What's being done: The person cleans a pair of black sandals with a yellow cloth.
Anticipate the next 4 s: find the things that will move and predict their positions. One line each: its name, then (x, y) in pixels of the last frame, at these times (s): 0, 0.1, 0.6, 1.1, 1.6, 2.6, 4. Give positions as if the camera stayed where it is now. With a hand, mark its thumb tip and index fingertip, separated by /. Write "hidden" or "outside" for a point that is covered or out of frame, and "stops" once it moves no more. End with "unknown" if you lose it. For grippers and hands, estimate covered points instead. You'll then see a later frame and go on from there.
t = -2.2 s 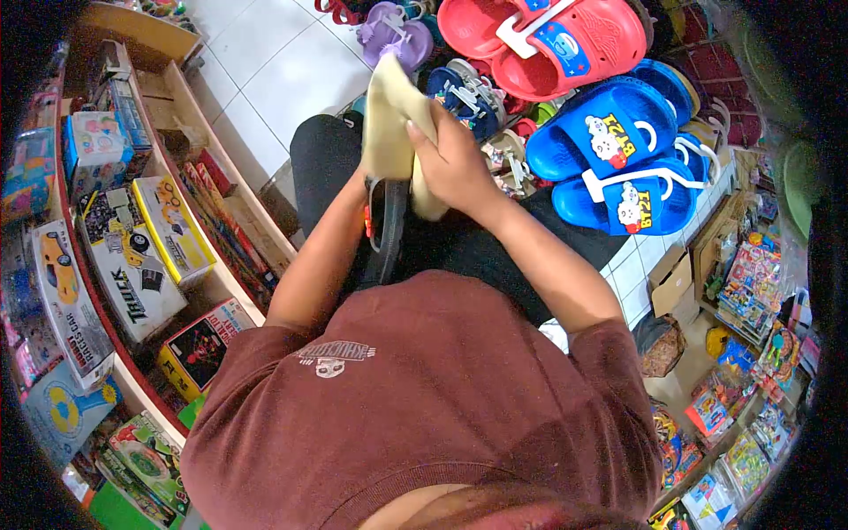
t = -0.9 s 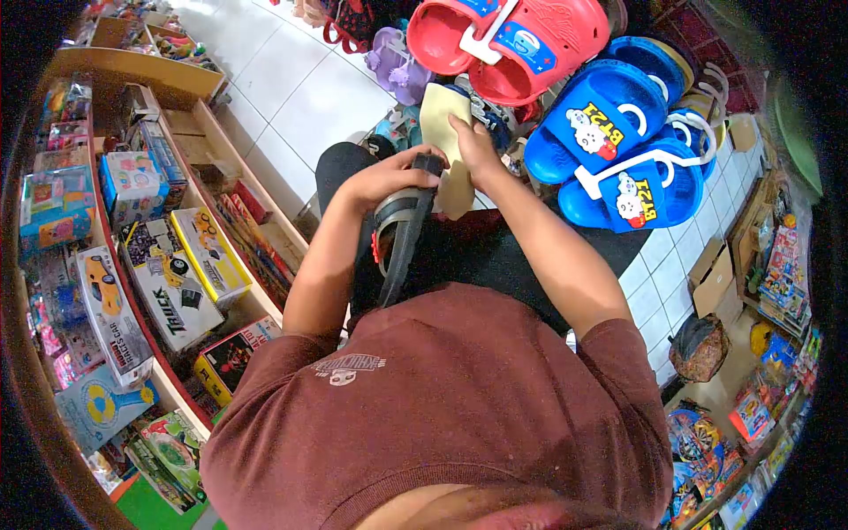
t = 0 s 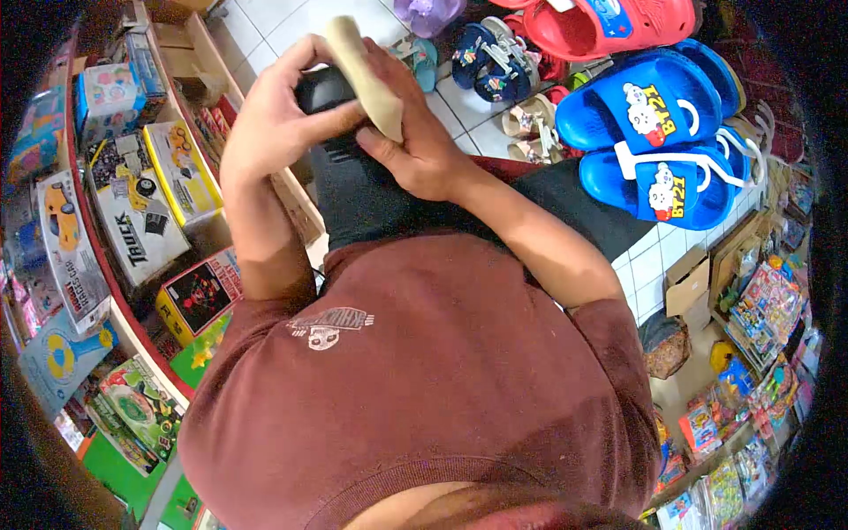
black sandal with red flower: (339, 122) (339, 118) (333, 115) (324, 123) (309, 105) (330, 110) (314, 117)
yellow cloth: (367, 79) (382, 109) (361, 116) (345, 90) (333, 80) (385, 125) (413, 110)
left hand: (368, 109)/(355, 54) (352, 94)/(338, 59) (315, 37)/(315, 47) (311, 47)/(314, 60) (287, 38)/(315, 57) (279, 36)/(289, 58) (337, 67)/(333, 61)
right hand: (355, 139)/(355, 64) (366, 146)/(371, 86) (353, 168)/(352, 110) (339, 141)/(345, 60) (333, 119)/(347, 43) (397, 171)/(383, 112) (436, 87)/(413, 82)

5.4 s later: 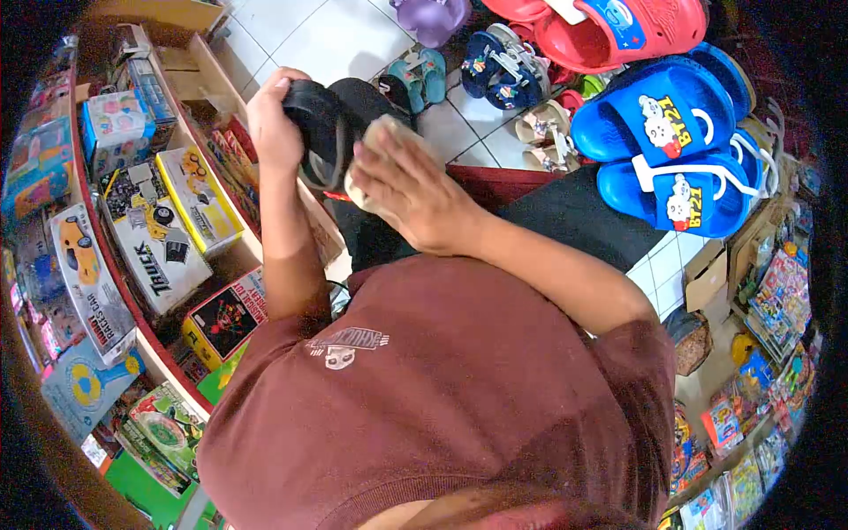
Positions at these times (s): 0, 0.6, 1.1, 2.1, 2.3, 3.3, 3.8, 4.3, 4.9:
black sandal with red flower: (322, 135) (346, 133) (331, 87) (320, 111) (302, 125) (309, 106) (324, 147) (310, 155) (341, 149)
yellow cloth: (375, 166) (460, 113) (360, 140) (355, 162) (345, 189) (409, 127) (462, 87) (368, 144) (427, 147)
left hand: (279, 81)/(308, 86) (321, 81)/(321, 63) (311, 74)/(344, 53) (263, 72)/(331, 68) (232, 86)/(305, 73) (273, 122)/(269, 81) (250, 94)/(288, 113) (250, 130)/(298, 123) (309, 135)/(321, 119)
right hand: (380, 205)/(354, 170) (482, 98)/(472, 65) (389, 212)/(351, 193) (373, 218)/(338, 186) (392, 225)/(345, 197) (429, 150)/(422, 131) (482, 99)/(472, 82) (372, 195)/(358, 141) (425, 82)/(408, 91)

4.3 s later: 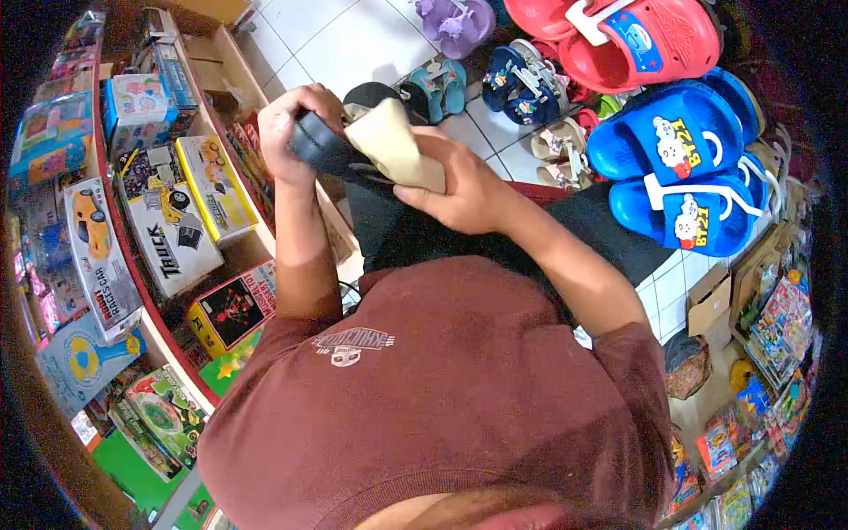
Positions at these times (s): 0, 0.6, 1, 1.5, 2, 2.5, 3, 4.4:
black sandal with red flower: (338, 151) (369, 148) (398, 159) (409, 164) (411, 164) (403, 170) (404, 165) (358, 138)
yellow cloth: (395, 146) (449, 154) (436, 117) (438, 140) (444, 89) (441, 152) (443, 184) (426, 120)
left hand: (283, 120)/(328, 119) (340, 131)/(351, 117) (383, 141)/(385, 126) (395, 140)/(397, 129) (408, 135)/(406, 125) (405, 129)/(402, 125) (394, 117)/(405, 114) (297, 84)/(332, 95)
right hand: (395, 195)/(385, 142) (452, 91)/(434, 98) (422, 114)/(415, 106) (416, 130)/(403, 141) (434, 101)/(408, 118) (412, 133)/(410, 152) (441, 131)/(412, 143) (418, 134)/(405, 134)

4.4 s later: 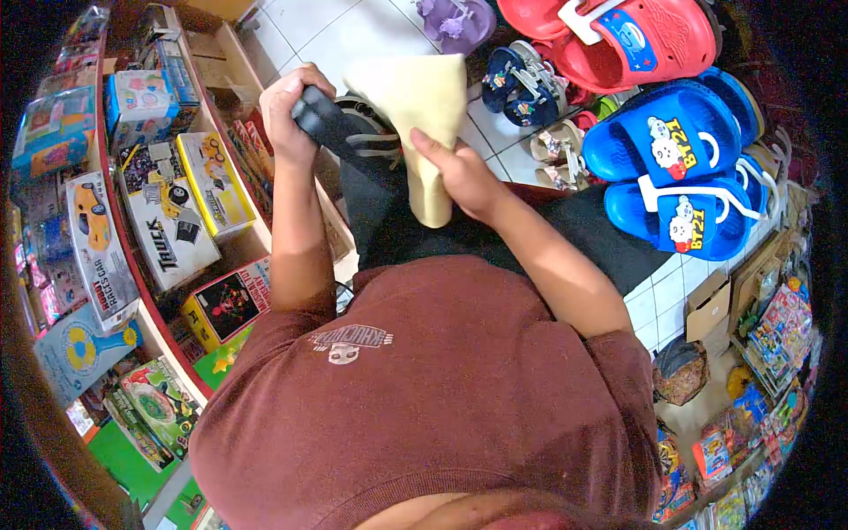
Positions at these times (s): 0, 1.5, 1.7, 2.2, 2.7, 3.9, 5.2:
black sandal with red flower: (351, 136) (352, 132) (347, 132) (359, 138) (357, 113) (377, 136) (394, 105)
yellow cloth: (420, 119) (404, 148) (418, 131) (460, 133) (393, 103) (460, 135) (440, 175)
left hand: (291, 84)/(326, 94) (340, 47)/(339, 68) (316, 54)/(330, 64) (319, 73)/(328, 79) (334, 47)/(373, 63) (336, 52)/(361, 67) (376, 18)/(371, 41)
right hand: (411, 133)/(400, 133) (390, 191)/(391, 141) (427, 175)/(426, 150) (493, 106)/(457, 103) (354, 143)/(372, 80) (460, 128)/(454, 104) (457, 191)/(431, 167)

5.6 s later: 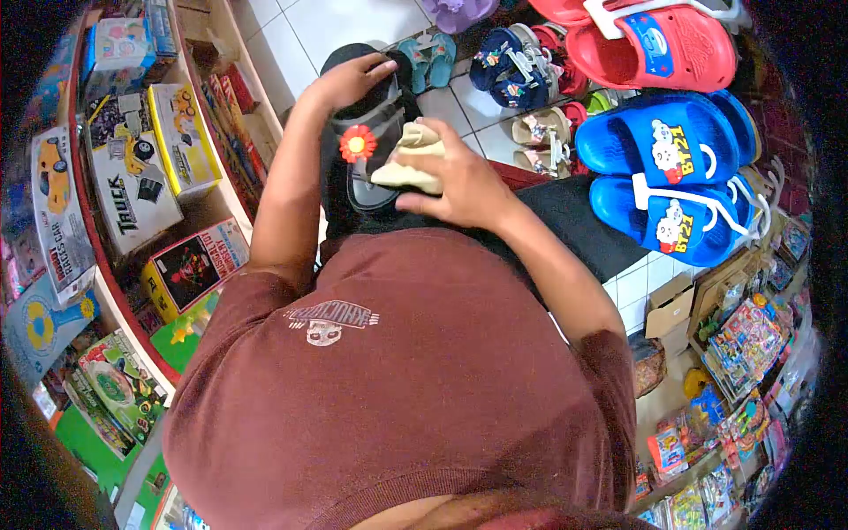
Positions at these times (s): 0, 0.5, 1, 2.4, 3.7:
black sandal with red flower: (370, 143) (383, 145) (390, 142) (403, 135) (411, 94)
yellow cloth: (413, 159) (413, 129) (419, 128) (477, 144) (454, 103)
left hand: (397, 64)/(392, 63) (398, 70)/(396, 68) (397, 69)/(396, 67) (391, 151)/(387, 92) (414, 91)/(370, 97)
right hand: (410, 189)/(401, 157) (398, 154)/(399, 140) (408, 143)/(416, 132) (475, 88)/(452, 95) (441, 104)/(442, 96)

